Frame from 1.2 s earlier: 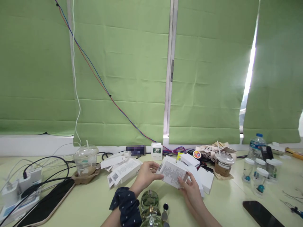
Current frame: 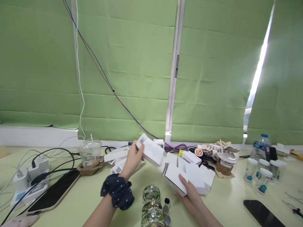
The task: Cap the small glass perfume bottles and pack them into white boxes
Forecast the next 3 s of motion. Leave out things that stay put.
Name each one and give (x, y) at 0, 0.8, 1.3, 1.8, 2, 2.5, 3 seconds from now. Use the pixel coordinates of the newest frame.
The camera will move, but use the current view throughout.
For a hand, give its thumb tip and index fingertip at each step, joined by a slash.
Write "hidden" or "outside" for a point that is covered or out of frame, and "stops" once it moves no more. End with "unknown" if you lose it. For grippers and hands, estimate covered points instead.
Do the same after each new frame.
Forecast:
printed white perfume carton: (151, 150) (103, 192) stops
plain white inner box: (176, 178) (173, 178) (162, 143) (178, 157) stops
round glass perfume bottle: hidden hidden (176, 183) (172, 175) (170, 171) (163, 176) (158, 176)
small gold bottle cap: hidden hidden hidden hidden (180, 184) (173, 179) (167, 191)
left hand: (143, 145)/(142, 147) (172, 186)/(173, 166) (167, 148)/(159, 136) (176, 184)/(177, 173) (174, 173)/(170, 172) (167, 176)/(162, 170) (158, 177)/(158, 170)

